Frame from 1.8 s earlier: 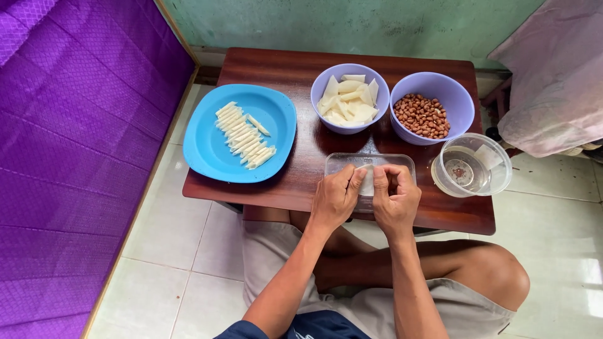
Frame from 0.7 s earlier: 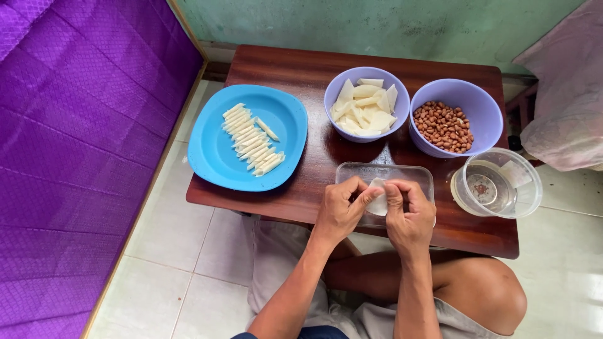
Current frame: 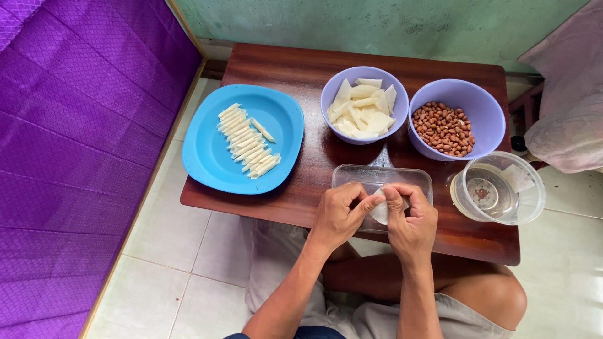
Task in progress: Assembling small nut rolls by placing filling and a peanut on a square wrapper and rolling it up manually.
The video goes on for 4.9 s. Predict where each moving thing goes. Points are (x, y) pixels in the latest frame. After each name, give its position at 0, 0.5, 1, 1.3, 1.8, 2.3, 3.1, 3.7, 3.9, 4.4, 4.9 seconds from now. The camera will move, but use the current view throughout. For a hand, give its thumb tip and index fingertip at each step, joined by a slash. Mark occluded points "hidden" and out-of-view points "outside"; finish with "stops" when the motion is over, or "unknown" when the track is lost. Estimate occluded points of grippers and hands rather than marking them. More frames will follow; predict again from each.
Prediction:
white square wrapper: (382, 206) (379, 202) (380, 193) (384, 188) (388, 191) (379, 187) (382, 190) (383, 188) (382, 188) (383, 190) (391, 193)
left hand: (380, 196)/(364, 211) (373, 189)/(367, 205) (381, 197)/(374, 200) (376, 192)/(371, 199) (373, 197)/(366, 203) (370, 189)/(359, 200) (379, 178)/(361, 197) (382, 179)/(358, 198) (381, 181)/(373, 186) (383, 180)/(365, 202) (382, 181)/(365, 207)
right hand: (385, 186)/(382, 189) (384, 193)/(385, 180) (392, 184)/(396, 184) (397, 182)/(406, 180) (407, 190)/(411, 181) (388, 197)/(401, 175) (392, 191)/(392, 188) (391, 188)/(391, 187) (394, 190)/(390, 198) (392, 186)/(387, 206) (399, 186)/(394, 212)

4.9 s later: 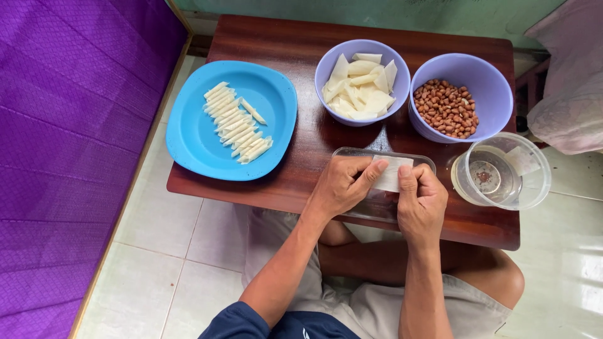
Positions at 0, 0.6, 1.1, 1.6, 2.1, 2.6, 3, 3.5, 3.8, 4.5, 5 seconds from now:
white square wrapper: (391, 173) (385, 170) (387, 167) (385, 168) (385, 174) (402, 169) (406, 164) (385, 175) stops
left hand: (383, 161)/(364, 188) (385, 156)/(385, 165) (393, 150)/(383, 167) (390, 147)/(379, 168) (393, 153)/(380, 167) (404, 147)/(390, 171) (378, 129)/(370, 172) (379, 169)/(376, 160) (382, 169)/(378, 151) (427, 118)/(428, 109) (427, 118)/(428, 110)
right hand: (400, 165)/(394, 192) (398, 163)/(390, 168) (398, 155)/(392, 159) (398, 159)/(401, 151) (397, 161)/(405, 143) (417, 162)/(430, 140) (421, 162)/(432, 141) (389, 179)/(394, 178) (389, 178)/(397, 178) (432, 102)/(439, 99) (461, 80)/(459, 79)

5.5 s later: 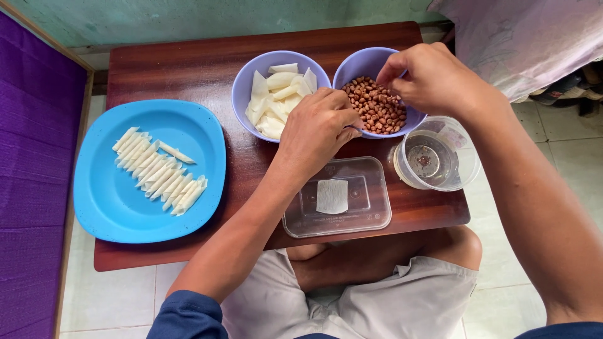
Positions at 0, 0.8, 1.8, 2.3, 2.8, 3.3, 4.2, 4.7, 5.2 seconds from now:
white square wrapper: (332, 197) (332, 197) (332, 197) (338, 200) (343, 207) (342, 207) (333, 202) (329, 204) (333, 195)
single peanut: hidden hidden (390, 132) (349, 203) hidden hidden hidden hidden hidden
left hand: (355, 131)/(355, 123) (353, 132)/(354, 129) (370, 133)/(359, 124) (338, 219)/(338, 212) (336, 199)/(339, 195) (341, 202)/(343, 194) (324, 191)/(331, 193) (324, 191)/(330, 195) (343, 209)/(317, 160)
right hand: (403, 83)/(385, 81) (384, 110)/(380, 103) (398, 133)/(395, 129) (361, 212)/(351, 203) (357, 188)/(351, 188) (356, 178)/(352, 174) (353, 178)/(342, 182) (331, 188)/(329, 185) (347, 184)/(344, 185)

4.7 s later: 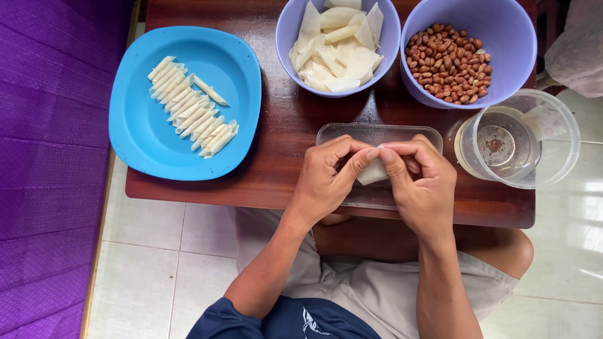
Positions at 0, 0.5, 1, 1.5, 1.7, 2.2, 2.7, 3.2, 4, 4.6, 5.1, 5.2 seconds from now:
white square wrapper: (373, 167) (378, 159) (383, 160) (379, 159) (380, 168) (392, 136) (372, 151) (376, 156) (377, 151) (365, 144) (365, 163) (372, 163)
clear rectangular plastic lid: (379, 167) (379, 167) (379, 167) (379, 167) (379, 167) (373, 156) (374, 154) (375, 155) (377, 160) stops
left hand: (373, 151)/(378, 157) (391, 175)/(371, 116) (376, 156)/(383, 154) (373, 156)/(381, 149) (371, 159)/(382, 149) (346, 138)/(358, 118) (360, 151)/(362, 135) (364, 163)/(368, 146) (371, 164)/(371, 147) (354, 146)/(362, 135) (347, 170)/(356, 156) (354, 172)/(360, 161)
right hand: (380, 150)/(378, 146) (399, 148)/(394, 149) (402, 144)/(394, 143) (401, 149)/(395, 146) (390, 157)/(384, 154) (396, 148)/(398, 147) (412, 134)/(392, 125) (411, 142)/(392, 140) (402, 146)/(394, 143) (403, 143)/(399, 131) (413, 143)/(407, 130) (411, 144)/(405, 133)

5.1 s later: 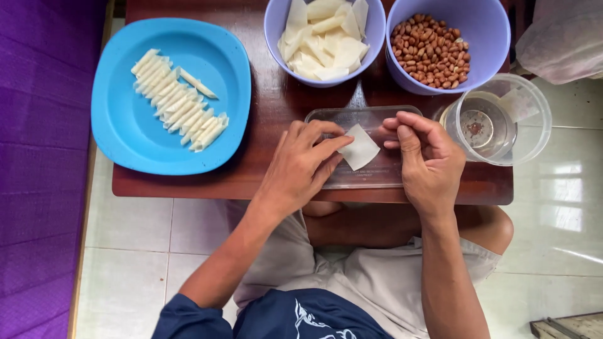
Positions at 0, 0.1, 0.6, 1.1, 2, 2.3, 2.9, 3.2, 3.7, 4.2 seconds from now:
white square wrapper: (358, 147) (364, 148) (369, 135) (373, 134) (370, 129) stops
single peanut: hidden hidden (382, 142) (369, 156) (367, 152) (368, 150) hidden hidden hidden hidden
left hand: (341, 154)/(349, 140) (347, 156)/(352, 145) (360, 155)/(362, 141) (361, 153)/(363, 152) (363, 151)/(364, 149) (365, 153)/(365, 148) (366, 151)/(364, 151) (362, 149)/(366, 144) (361, 148)/(363, 145) (363, 149)/(361, 148)
right hand: (404, 125)/(399, 113) (403, 127)/(397, 116) (382, 144)/(381, 140) (374, 154)/(374, 154) (374, 154)/(372, 149) (370, 149)/(374, 147) (373, 155)/(370, 150) (373, 152)/(371, 149) (371, 145)/(369, 145) (370, 151)/(367, 150)

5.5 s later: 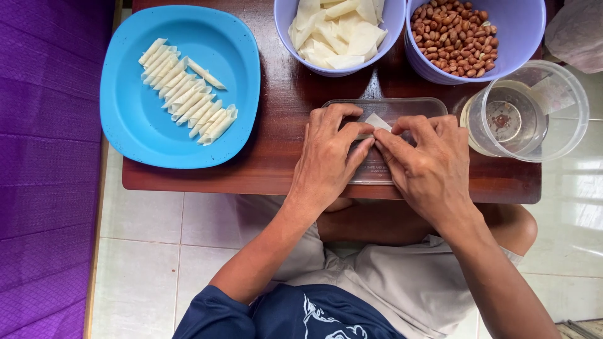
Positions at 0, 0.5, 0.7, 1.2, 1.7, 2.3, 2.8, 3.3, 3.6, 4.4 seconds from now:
white square wrapper: (376, 125) (375, 126) (373, 126) (364, 127) (382, 118) (388, 123) (383, 128) (376, 137) (372, 139) (371, 149)
left hand: (372, 139)/(370, 133) (369, 138)/(369, 131) (369, 137)/(366, 133) (354, 124)/(355, 106) (367, 137)/(368, 124) (386, 141)/(381, 139) (381, 143)/(379, 126) (380, 147)/(376, 135) (381, 148)/(370, 137) (377, 162)/(379, 152)
right hand: (379, 138)/(377, 134) (378, 135)/(376, 131) (378, 132)/(378, 131) (376, 128)/(374, 123) (390, 122)/(383, 122) (391, 132)/(376, 130) (391, 136)/(367, 133) (399, 141)/(380, 129) (385, 150)/(374, 134) (371, 156)/(370, 155)

